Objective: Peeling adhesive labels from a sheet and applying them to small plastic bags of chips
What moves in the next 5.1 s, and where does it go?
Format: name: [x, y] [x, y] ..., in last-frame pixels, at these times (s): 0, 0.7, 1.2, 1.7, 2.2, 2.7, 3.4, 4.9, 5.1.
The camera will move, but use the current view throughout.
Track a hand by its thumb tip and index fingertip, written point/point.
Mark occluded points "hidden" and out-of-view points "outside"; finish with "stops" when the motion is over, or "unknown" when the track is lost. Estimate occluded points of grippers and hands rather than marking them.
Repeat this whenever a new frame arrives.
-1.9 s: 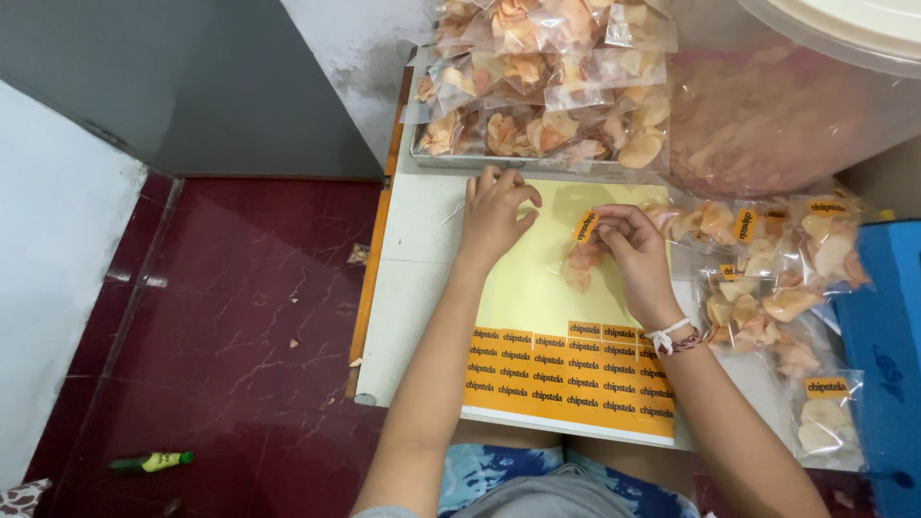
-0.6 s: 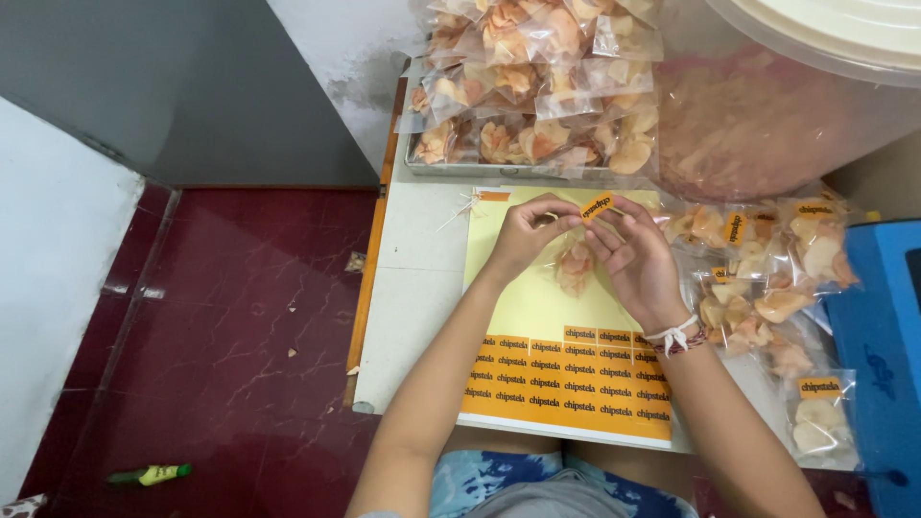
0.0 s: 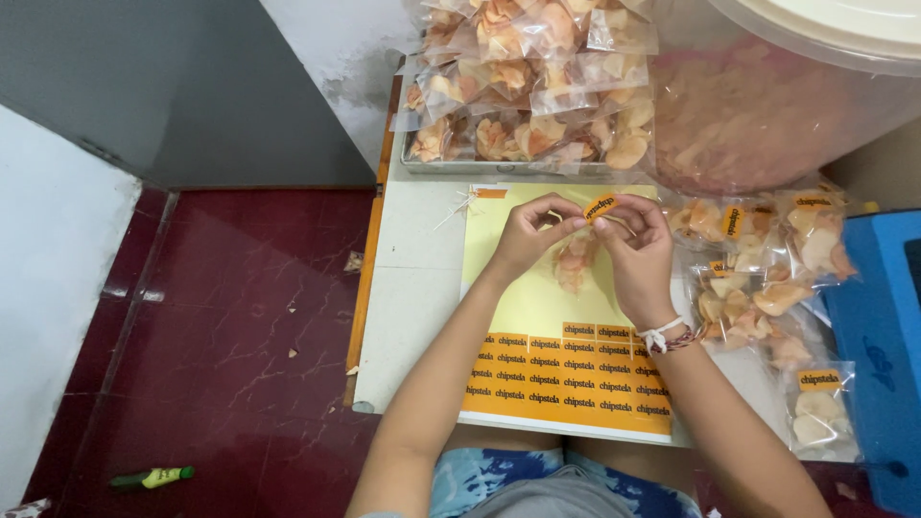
orange chipstela label: [600, 207] [594, 208] [625, 195] [647, 187] [643, 192] [612, 209] [602, 211] stops
small clear bag of chips: [574, 256] [574, 256] [574, 256] [581, 253] [584, 227] [580, 216] [589, 224] stops
left hand: [589, 222]/[586, 211] [584, 228]/[579, 213] [575, 207]/[570, 191] [585, 233]/[577, 209] [590, 219]/[567, 202] [575, 208]/[554, 213] [586, 216]/[584, 199] [577, 207]/[587, 193] [578, 208]/[590, 192]
right hand: [598, 221]/[619, 194] [587, 229]/[610, 191] [622, 208]/[668, 171] [644, 206]/[692, 175] [641, 202]/[690, 173] [616, 213]/[664, 175] [604, 214]/[635, 183] [595, 221]/[615, 188] [592, 219]/[613, 191]

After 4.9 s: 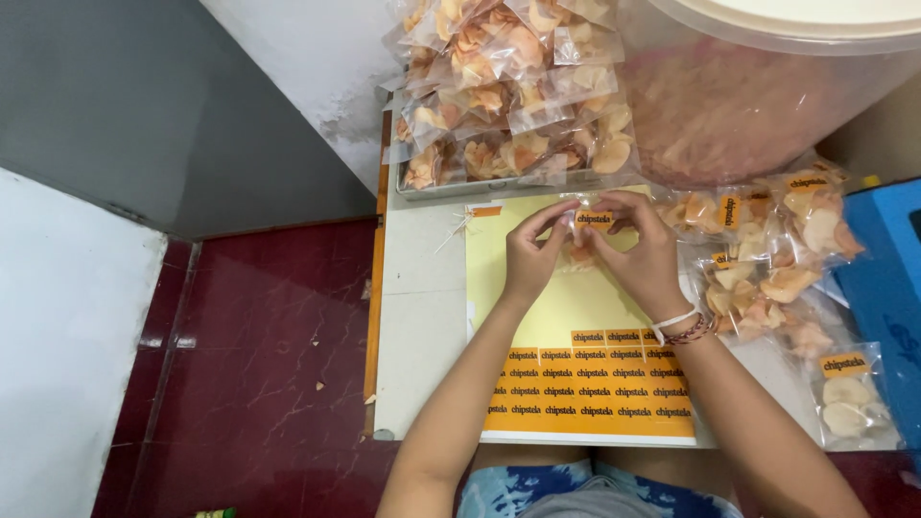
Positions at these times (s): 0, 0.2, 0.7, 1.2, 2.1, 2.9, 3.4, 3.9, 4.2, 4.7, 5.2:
left hand: [568, 217]/[576, 202] [569, 218]/[578, 201] [567, 218]/[573, 200] [575, 223]/[575, 200] [574, 222]/[572, 198] [573, 223]/[566, 198] [572, 222]/[564, 201] [565, 219]/[559, 201] [573, 221]/[561, 195] [575, 225]/[540, 185] [585, 225]/[582, 196]
right hand: [586, 230]/[600, 196] [582, 228]/[598, 198] [584, 229]/[598, 198] [584, 229]/[597, 197] [585, 227]/[594, 202] [584, 233]/[587, 209] [580, 233]/[583, 212] [579, 234]/[580, 214] [584, 230]/[587, 210] [589, 227]/[596, 205] [594, 223]/[612, 192]

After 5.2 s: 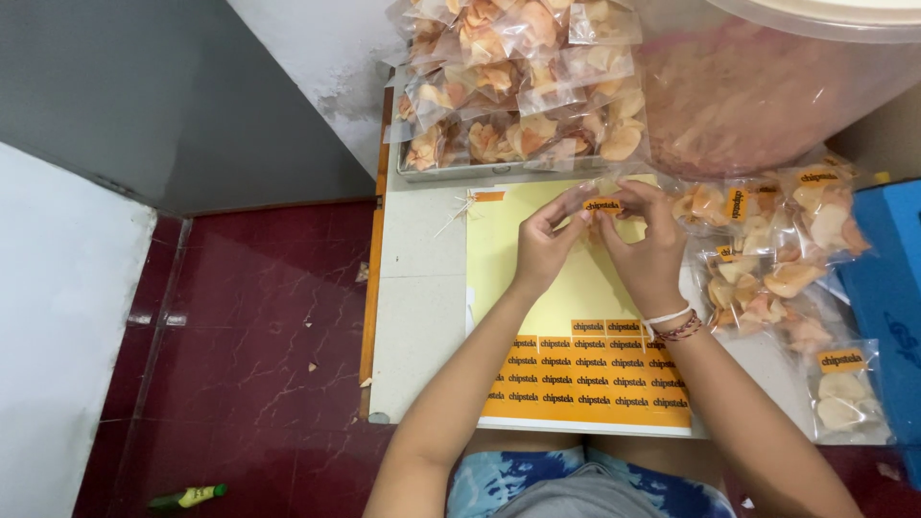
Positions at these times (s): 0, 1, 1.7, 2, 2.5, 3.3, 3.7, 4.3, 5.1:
left hand: [592, 214]/[590, 184] [593, 215]/[594, 191] [593, 216]/[599, 194] [593, 217]/[600, 195] [588, 212]/[586, 202] [587, 215]/[587, 201] [579, 213]/[585, 202] [586, 210]/[586, 201] [550, 198]/[579, 202]
right hand: [602, 212]/[623, 181] [606, 210]/[626, 180] [607, 206]/[631, 182] [599, 211]/[627, 183] [587, 225]/[602, 196] stops

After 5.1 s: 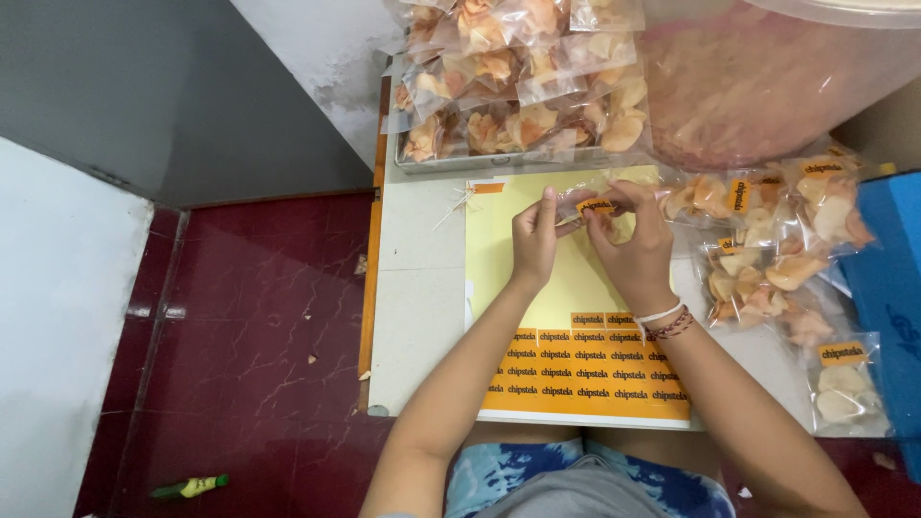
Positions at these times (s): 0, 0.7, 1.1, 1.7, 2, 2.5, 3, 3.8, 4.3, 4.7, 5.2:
left hand: [552, 187]/[582, 192] [580, 205]/[582, 194] [573, 209]/[583, 194] [586, 200]/[586, 190] [578, 194]/[581, 181] [573, 192]/[588, 183] [572, 193]/[586, 185] [570, 193]/[584, 182] [568, 193]/[583, 181] [573, 195]/[588, 182] [581, 198]/[598, 186]
right hand: [591, 212]/[613, 181] [587, 218]/[601, 190] [587, 216]/[604, 188] [594, 212]/[612, 180] [598, 208]/[618, 180] [591, 208]/[621, 177] [594, 208]/[619, 177] [599, 208]/[623, 176] [599, 204]/[625, 177] [594, 208]/[626, 175] [611, 200]/[634, 173]

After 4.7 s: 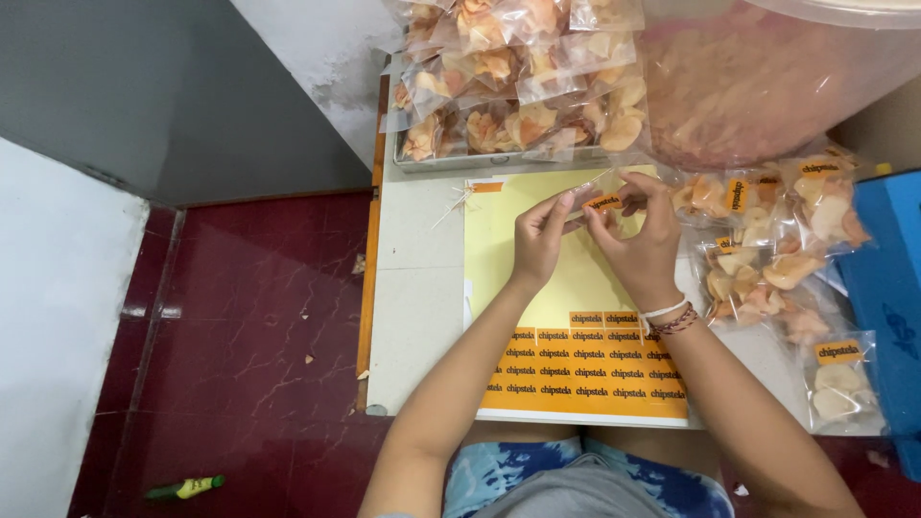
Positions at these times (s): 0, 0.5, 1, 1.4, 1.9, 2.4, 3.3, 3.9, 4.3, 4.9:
left hand: [572, 194]/[587, 181] [580, 197]/[597, 185] [572, 195]/[589, 183] [590, 204]/[590, 182] [586, 202]/[586, 179] [585, 201]/[586, 179] [574, 198]/[585, 183] [579, 200]/[590, 183] [580, 202]/[590, 185] [587, 205]/[591, 183]
right hand: [593, 207]/[625, 174] [611, 199]/[633, 173] [590, 209]/[627, 172] [595, 208]/[617, 179] [609, 200]/[623, 173] [602, 204]/[624, 175] [610, 198]/[635, 174] [597, 205]/[633, 173] [618, 195]/[643, 171] [594, 206]/[633, 172]

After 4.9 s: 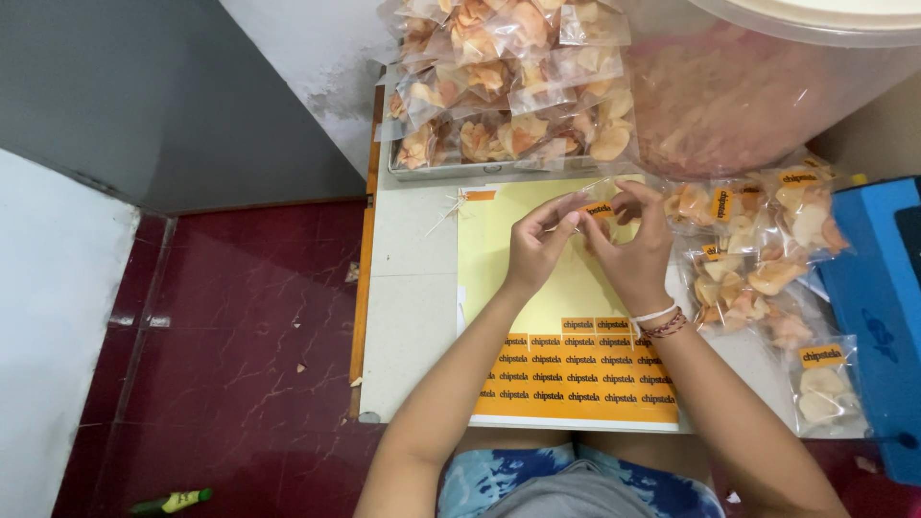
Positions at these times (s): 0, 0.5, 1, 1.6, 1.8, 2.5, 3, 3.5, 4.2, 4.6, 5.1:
right hand: [585, 213]/[622, 181] [605, 202]/[625, 182] [610, 202]/[626, 182] [591, 207]/[627, 179] [595, 204]/[627, 177] [595, 206]/[618, 182] [597, 208]/[626, 178] [596, 206]/[626, 178] [596, 210]/[627, 177] [601, 210]/[630, 177] [609, 209]/[635, 178]

